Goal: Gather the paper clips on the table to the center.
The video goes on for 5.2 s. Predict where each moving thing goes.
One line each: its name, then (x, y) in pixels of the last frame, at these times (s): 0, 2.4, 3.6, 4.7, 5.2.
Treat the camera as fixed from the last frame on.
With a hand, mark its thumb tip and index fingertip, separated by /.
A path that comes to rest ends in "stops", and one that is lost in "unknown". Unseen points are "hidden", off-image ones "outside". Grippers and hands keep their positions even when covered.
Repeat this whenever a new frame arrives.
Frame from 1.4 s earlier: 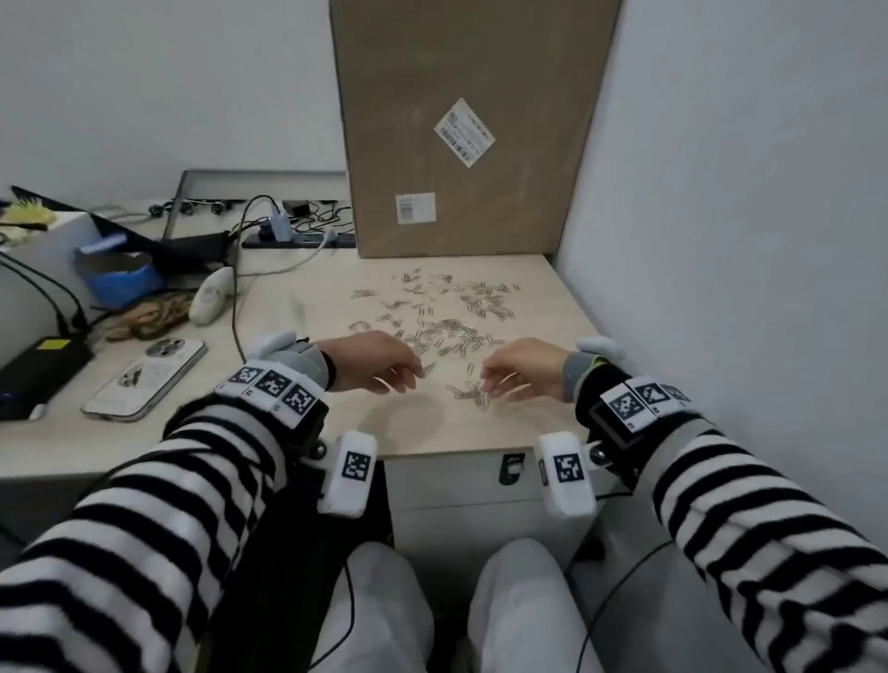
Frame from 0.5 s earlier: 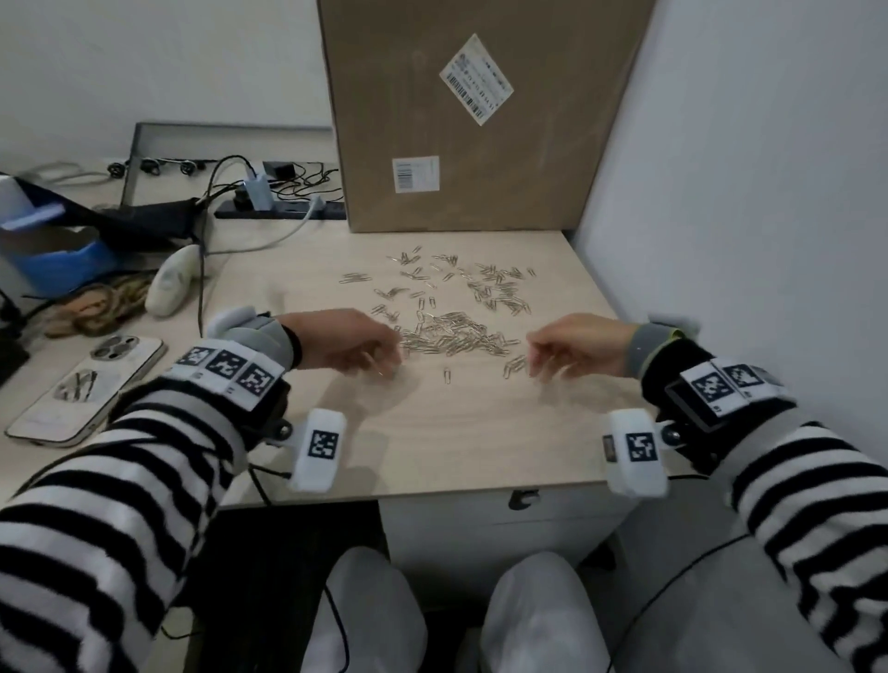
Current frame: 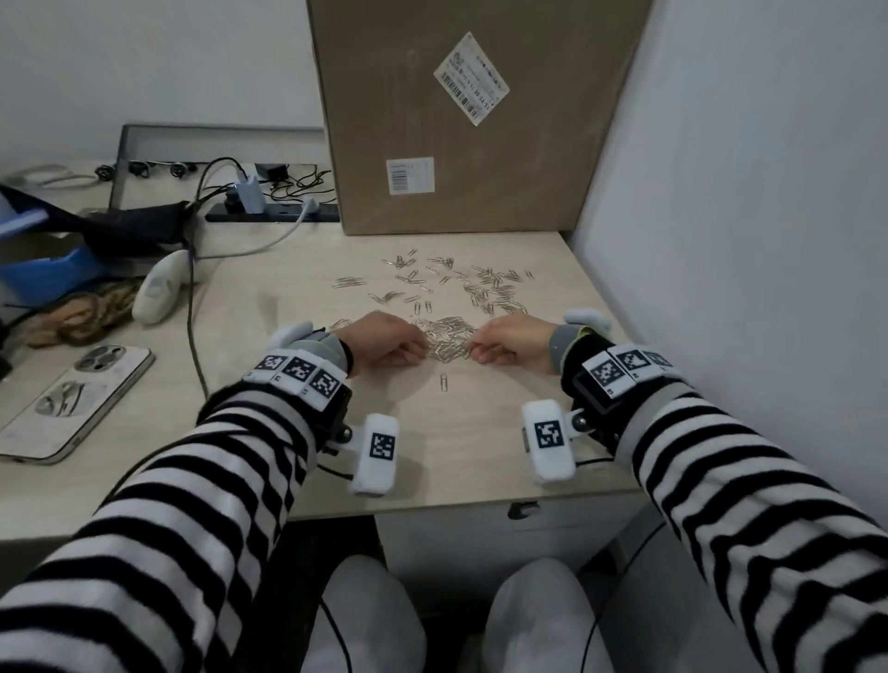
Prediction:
left hand: (423, 336)/(428, 347) (418, 268)/(405, 268) (445, 248)/(446, 273) (427, 349)/(425, 369) (390, 285)/(390, 298)
right hand: (472, 340)/(469, 351) (471, 277)/(482, 270) (437, 252)/(448, 273) (468, 349)/(467, 362) (500, 308)/(501, 305)

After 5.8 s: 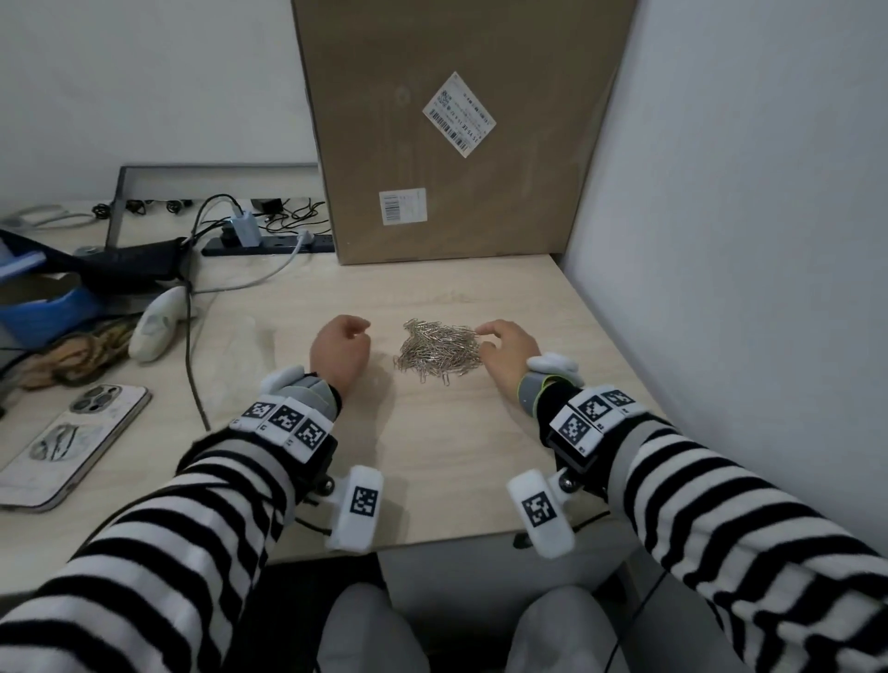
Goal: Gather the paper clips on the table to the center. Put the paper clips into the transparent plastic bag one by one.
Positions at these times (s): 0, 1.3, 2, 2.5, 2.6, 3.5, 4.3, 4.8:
pile of metal paper clips: (438, 348) (423, 385) (423, 385) (423, 385) (407, 371) (428, 359) (434, 373) (442, 374)
small transparent plastic bag: (246, 355) (401, 348) (414, 339) (386, 339) (386, 340) (408, 333) (416, 330) (432, 334)
left hand: (356, 342)/(369, 326) (397, 337)/(393, 342) (394, 351)/(397, 348) (364, 330)/(368, 342) (361, 331)/(366, 341) (406, 317)/(408, 326) (409, 323)/(415, 334) (422, 328)/(432, 339)
right hand: (487, 339)/(477, 330) (397, 339)/(391, 366) (424, 355)/(417, 360) (438, 343)/(441, 363) (447, 354)/(455, 354) (429, 362)/(436, 339) (447, 315)/(444, 312) (440, 327)/(439, 325)

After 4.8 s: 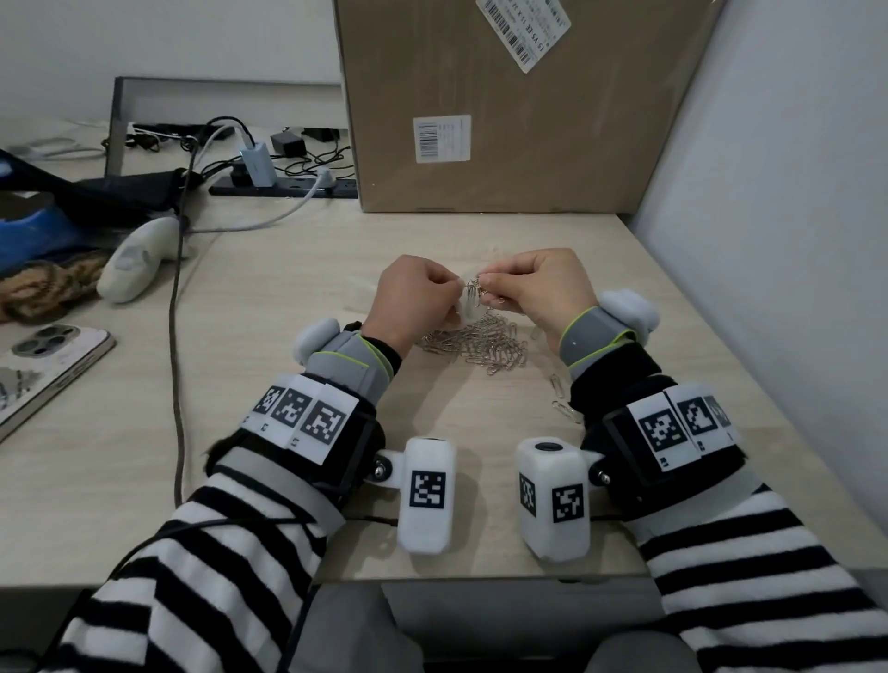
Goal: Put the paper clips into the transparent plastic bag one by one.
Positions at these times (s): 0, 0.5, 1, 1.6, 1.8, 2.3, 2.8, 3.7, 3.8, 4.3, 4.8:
small transparent plastic bag: (465, 300) (475, 303) (479, 301) (477, 285) (482, 283) (474, 285) (458, 286) (469, 300) (471, 301) (493, 316) (506, 325)
left hand: (455, 283)/(467, 297) (466, 288)/(480, 297) (464, 280)/(476, 287) (461, 255)/(466, 265) (470, 260)/(471, 261) (468, 262)/(469, 267) (448, 261)/(453, 265) (468, 275)/(471, 278) (467, 274)/(471, 278) (487, 293)/(495, 292) (511, 308)/(514, 303)
right hand: (479, 282)/(478, 279) (487, 284)/(479, 289) (499, 247)/(478, 265) (486, 272)/(493, 292) (488, 267)/(496, 287) (532, 321)/(547, 372) (523, 306)/(514, 316) (499, 346)/(497, 340) (506, 334)/(504, 331) (508, 312)/(513, 312) (512, 312)/(520, 317)

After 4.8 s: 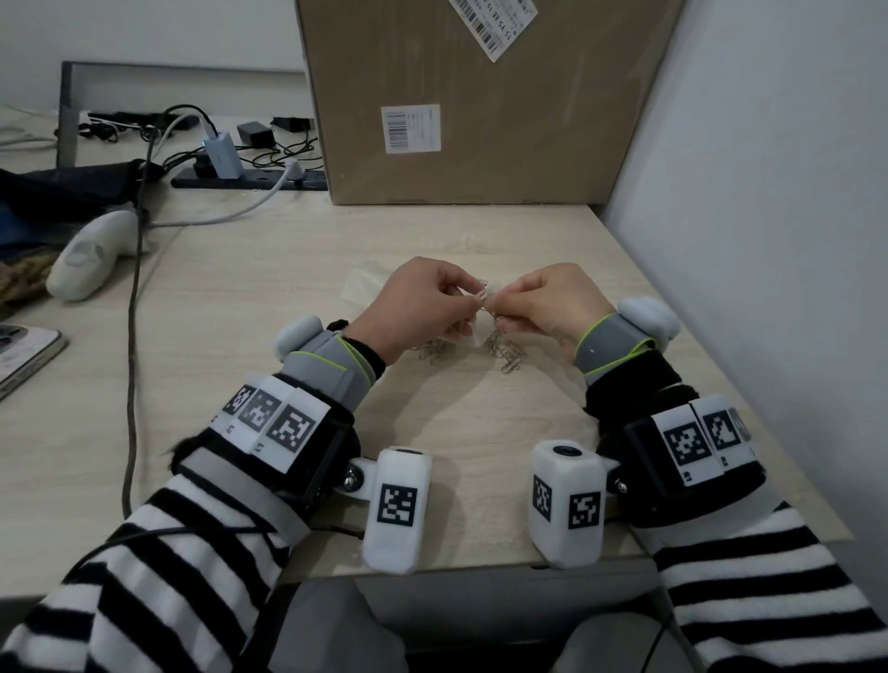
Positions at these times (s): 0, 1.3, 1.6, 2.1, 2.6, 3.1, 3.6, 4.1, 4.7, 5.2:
pile of metal paper clips: (465, 347) (434, 316) (436, 314) (436, 314) (422, 315) (427, 324) (428, 322) (427, 295) (437, 308) (438, 316)
small transparent plastic bag: (476, 316) (400, 282) (393, 279) (336, 278) (297, 282) (290, 278) (293, 280) (316, 289) (393, 292) (401, 291)
left hand: (480, 299)/(484, 295) (392, 248)/(400, 254) (379, 248)/(391, 251) (314, 236)/(324, 237) (278, 240)/(284, 243) (273, 236)/(278, 239) (283, 237)/(290, 240) (332, 249)/(338, 253) (383, 281)/(390, 283) (387, 276)/(392, 279)
right hand: (482, 303)/(490, 308) (484, 298)/(483, 315) (509, 287)/(507, 291) (481, 265)/(460, 274) (382, 298)/(374, 314) (348, 307)/(333, 284) (380, 327)/(369, 309) (412, 344)/(407, 318) (438, 341)/(446, 299) (457, 314)/(457, 307)

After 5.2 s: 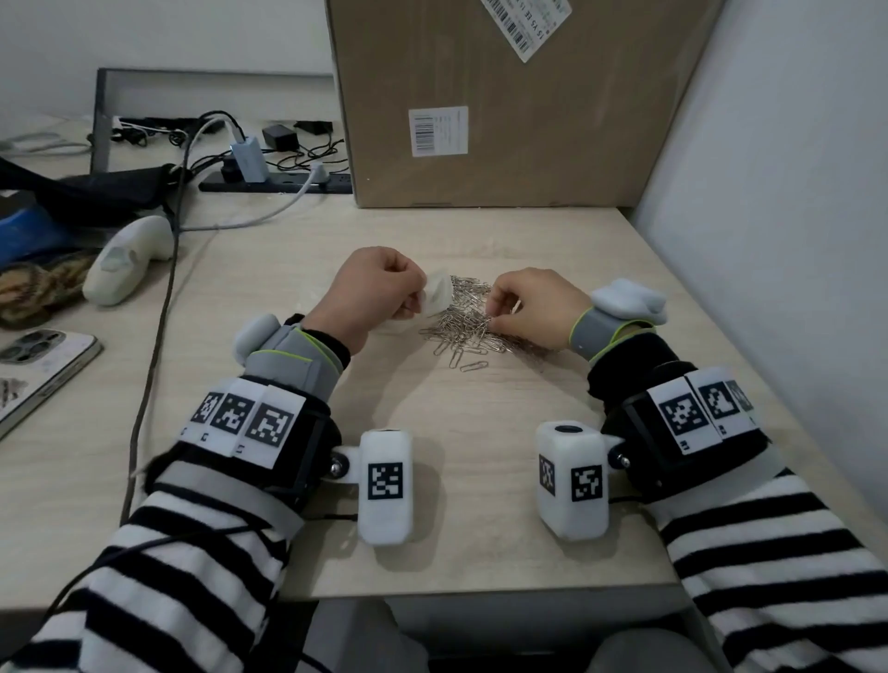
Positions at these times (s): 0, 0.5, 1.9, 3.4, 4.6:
pile of metal paper clips: (469, 325) (497, 336) (497, 336) (488, 340) (503, 350)
small transparent plastic bag: (431, 298) (452, 301) (466, 307) (444, 304) (473, 316)
left hand: (417, 283)/(422, 286) (442, 286)/(445, 277) (472, 279)/(466, 254) (442, 265)/(434, 244) (484, 296)/(480, 263)
right hand: (487, 322)/(487, 314) (495, 272)/(500, 269) (484, 254)/(463, 263) (485, 313)/(482, 306) (484, 293)/(483, 292)

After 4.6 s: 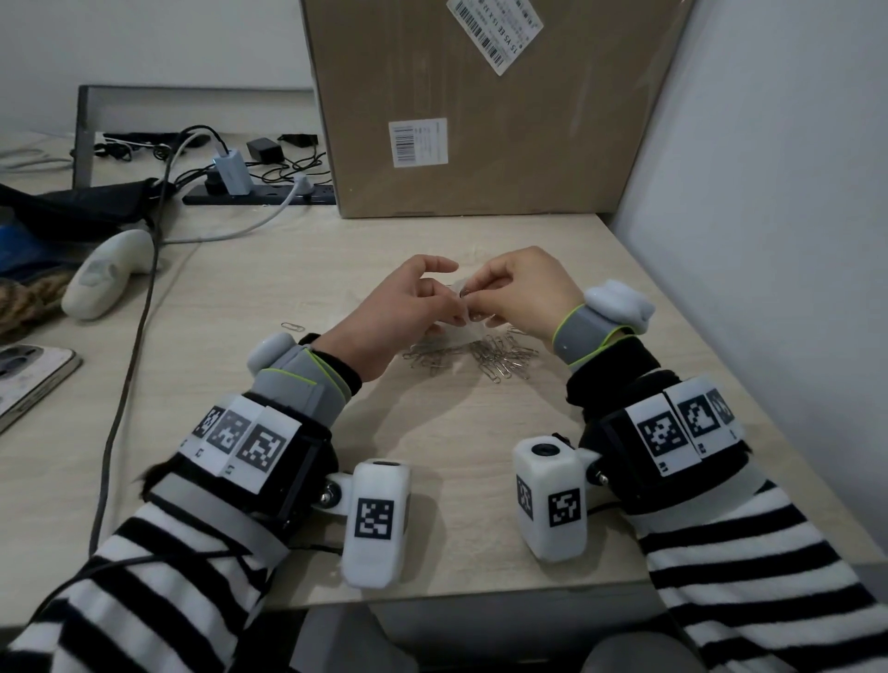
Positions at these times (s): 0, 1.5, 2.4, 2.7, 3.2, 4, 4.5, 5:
pile of metal paper clips: (479, 355) (479, 355) hidden hidden (439, 341) (421, 309) (449, 322) (446, 322)
small transparent plastic bag: (452, 322) (413, 269) (229, 262) (241, 272) (336, 272) (381, 265) (392, 277) (418, 292)
left hand: (462, 302)/(458, 270) (403, 186)/(405, 202) (199, 184)/(199, 194) (229, 214)/(235, 218) (334, 247)/(337, 257) (374, 246)/(375, 249) (384, 253)/(385, 257) (414, 274)/(422, 273)
right hand: (462, 298)/(461, 298) (410, 172)/(416, 201) (291, 359)/(293, 331) (331, 361)/(347, 340) (463, 313)/(466, 333) (413, 333)/(410, 353) (455, 290)/(447, 300) (452, 359)/(445, 306)

